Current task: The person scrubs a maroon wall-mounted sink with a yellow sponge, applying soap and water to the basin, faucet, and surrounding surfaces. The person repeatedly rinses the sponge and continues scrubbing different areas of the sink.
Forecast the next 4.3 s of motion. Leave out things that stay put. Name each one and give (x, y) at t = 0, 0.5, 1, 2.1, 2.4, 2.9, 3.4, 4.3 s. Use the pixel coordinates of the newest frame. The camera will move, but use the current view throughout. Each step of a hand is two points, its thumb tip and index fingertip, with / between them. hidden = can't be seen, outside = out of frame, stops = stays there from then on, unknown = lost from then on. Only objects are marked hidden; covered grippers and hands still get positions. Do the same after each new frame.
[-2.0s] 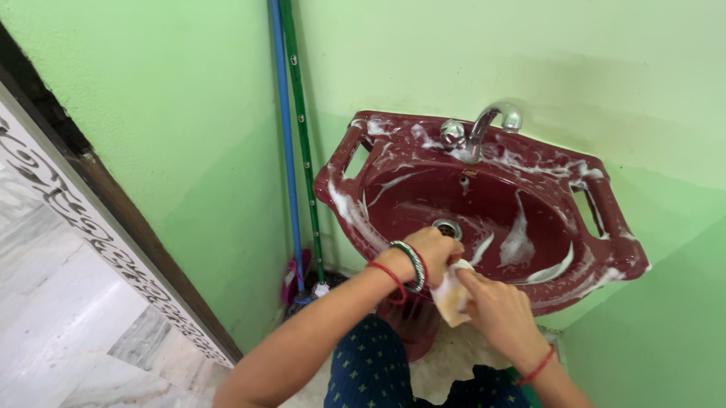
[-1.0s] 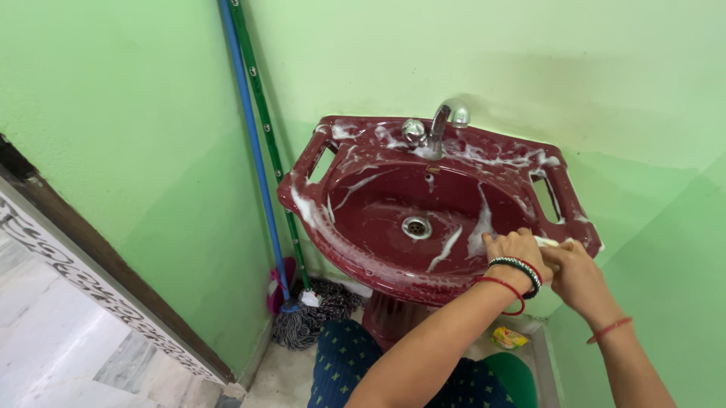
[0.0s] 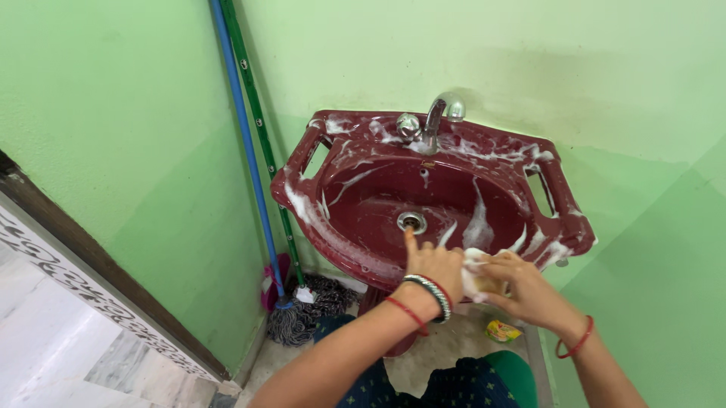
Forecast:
yellow sponge with green scouring side: (479, 275) (393, 258) (331, 222) (331, 164) (341, 159) (358, 150) (366, 150) (394, 166)
left hand: (459, 276)/(452, 256) (391, 265)/(381, 257) (319, 238)/(323, 216) (322, 171)/(324, 168) (331, 162)/(331, 161) (346, 152)/(350, 149) (360, 152)/(359, 156) (386, 170)/(386, 172)
right hand: (479, 299)/(470, 268) (406, 288)/(402, 270) (347, 247)/(341, 240) (347, 183)/(335, 175) (357, 173)/(344, 166) (368, 163)/(359, 156) (378, 161)/(373, 150) (413, 174)/(401, 166)

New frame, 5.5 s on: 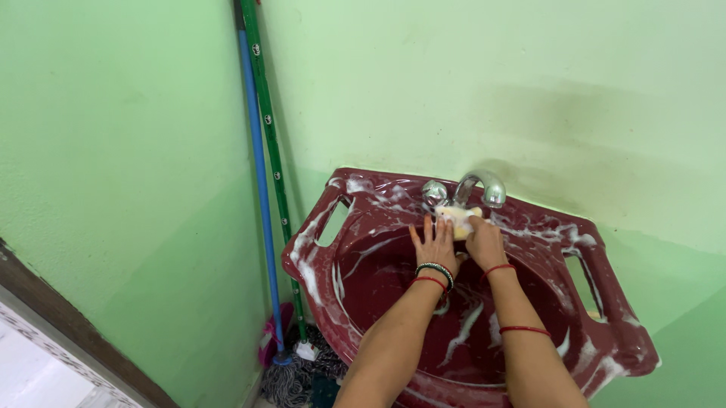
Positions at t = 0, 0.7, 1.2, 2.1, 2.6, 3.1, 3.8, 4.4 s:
yellow sponge with green scouring side: (458, 220) (457, 208) (468, 184) (464, 185) (455, 204) (440, 220) (455, 223) (443, 218)
left hand: (464, 255)/(448, 217) (457, 225)/(449, 214) (473, 222)/(459, 187) (462, 223)/(454, 187) (451, 233)/(446, 208) (439, 234)/(427, 221) (447, 249)/(445, 228) (437, 230)/(434, 222)
right hand: (476, 231)/(469, 221) (465, 224)/(468, 208) (495, 187)/(488, 173) (467, 217)/(470, 185) (464, 223)/(466, 213) (454, 228)/(455, 216) (464, 233)/(468, 229) (453, 230)/(448, 227)

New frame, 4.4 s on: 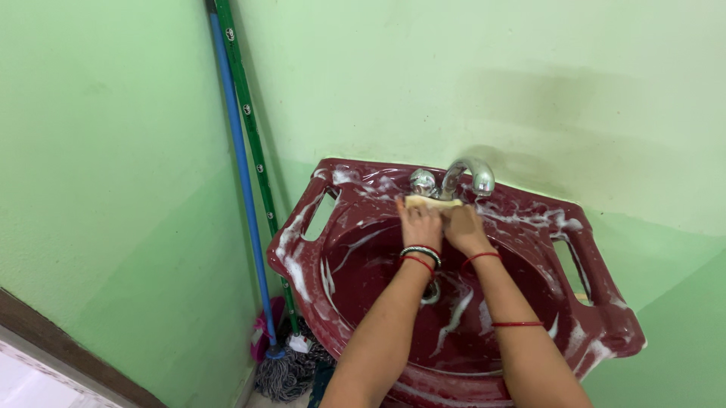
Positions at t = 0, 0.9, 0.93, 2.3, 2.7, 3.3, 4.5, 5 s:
yellow sponge with green scouring side: (434, 206) (469, 210) (470, 210) (479, 217) (459, 220) (451, 259) (445, 257) (442, 240)
left hand: (429, 219)/(426, 210) (453, 253)/(465, 220) (453, 250)/(462, 220) (460, 265)/(477, 225) (447, 233)/(451, 226) (426, 186)/(421, 172) (438, 191)/(408, 193) (438, 225)/(438, 242)
right hand: (445, 218)/(440, 216) (473, 220)/(480, 215) (471, 221)/(478, 215) (486, 228)/(491, 219) (472, 239)/(472, 214) (459, 258)/(457, 245) (453, 253)/(448, 240) (450, 239)/(448, 231)

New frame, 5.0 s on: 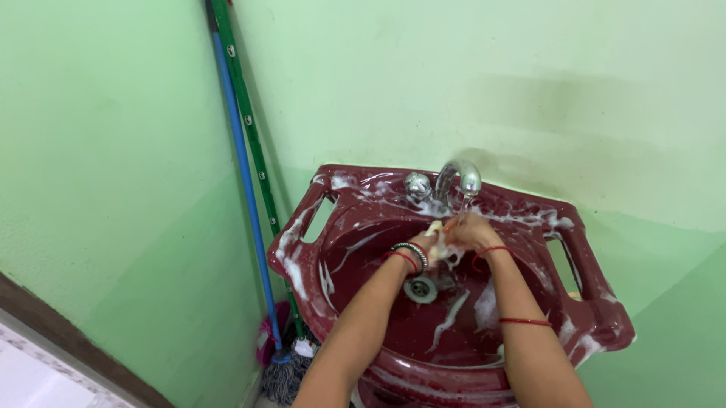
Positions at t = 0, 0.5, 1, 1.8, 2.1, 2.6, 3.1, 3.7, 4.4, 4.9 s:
yellow sponge with green scouring side: (441, 244) (440, 274) (436, 270) (447, 270) (450, 269) (442, 286) (443, 273) (446, 262) (444, 253) (444, 253)
left hand: (437, 229)/(438, 246) (447, 266)/(441, 257) (442, 247)/(432, 252) (452, 281)/(456, 257) (465, 268)/(454, 256) (457, 280)/(464, 272) (449, 253)/(452, 266) (428, 231)/(438, 246) (427, 186)/(401, 186) (423, 187)/(402, 188)
right hand: (449, 242)/(446, 235) (436, 238)/(428, 236) (438, 236)/(431, 236) (438, 242)/(430, 243) (444, 244)/(437, 246) (441, 247)/(434, 249) (449, 239)/(443, 239) (453, 272)/(453, 265) (445, 237)/(446, 238) (449, 249)/(442, 242)

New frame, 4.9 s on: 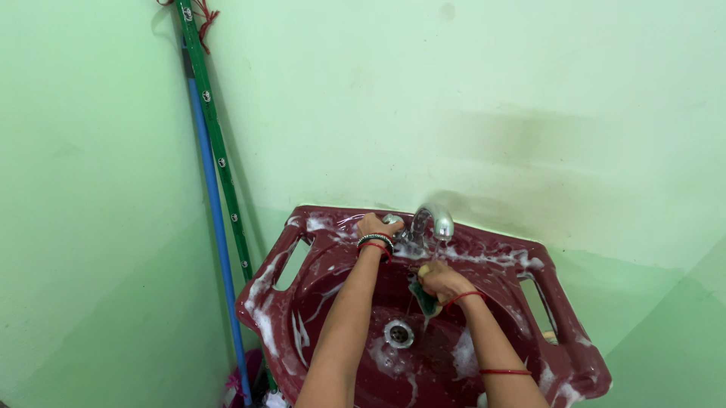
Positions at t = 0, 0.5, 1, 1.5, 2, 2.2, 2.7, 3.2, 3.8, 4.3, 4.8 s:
yellow sponge with green scouring side: (425, 292) (426, 294) (427, 272) (424, 262) (434, 266) (425, 261) (436, 248) (450, 252) (487, 254) (523, 261) (520, 281)
left hand: (402, 224)/(382, 225) (400, 227)/(382, 222) (399, 231)/(382, 220) (409, 263)/(411, 262) (419, 262)/(415, 268) (410, 265)/(401, 263) (407, 268)/(417, 245) (441, 271)/(434, 261) (481, 273)/(481, 260) (507, 281)/(513, 269) (514, 295)/(504, 280)
right hand: (430, 287)/(422, 280) (431, 292)/(422, 282) (413, 284)/(416, 265) (416, 243)/(422, 260) (428, 261)/(431, 248) (432, 258)/(450, 245) (460, 253)/(456, 240) (446, 264)/(441, 252) (499, 264)/(484, 253) (532, 274)/(523, 267) (515, 292)/(507, 290)

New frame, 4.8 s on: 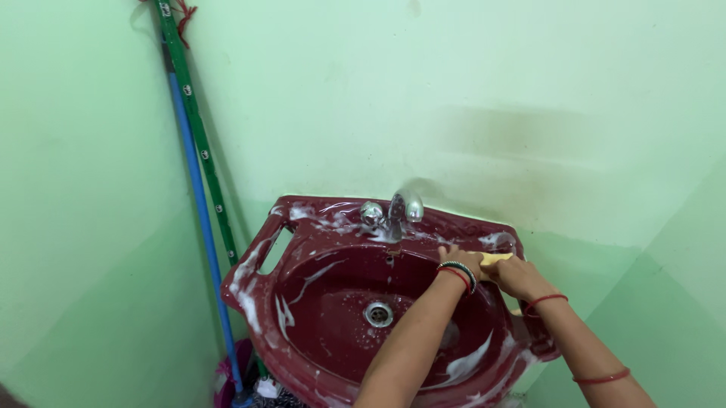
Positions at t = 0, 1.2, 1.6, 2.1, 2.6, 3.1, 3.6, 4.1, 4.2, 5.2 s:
yellow sponge with green scouring side: (493, 263) (513, 363) (475, 398) (401, 404) (391, 386) (344, 373) (306, 359) (276, 313) (272, 304) (301, 242)
left hand: (488, 276)/(479, 262) (503, 364)/(502, 344) (456, 390)/(460, 368) (387, 376)/(401, 367) outside/(389, 377) outside/(334, 395) outside/(309, 372) (274, 339)/(280, 317) (268, 327)/(277, 305) (288, 244)/(290, 243)
right hand: (488, 273)/(481, 271) (505, 385)/(512, 362) outside/(472, 393) outside/(394, 396) outside/(394, 392) (345, 393)/(354, 364) (317, 371)/(323, 342) (283, 322)/(301, 306) (280, 311)/(297, 300) (296, 252)/(308, 250)

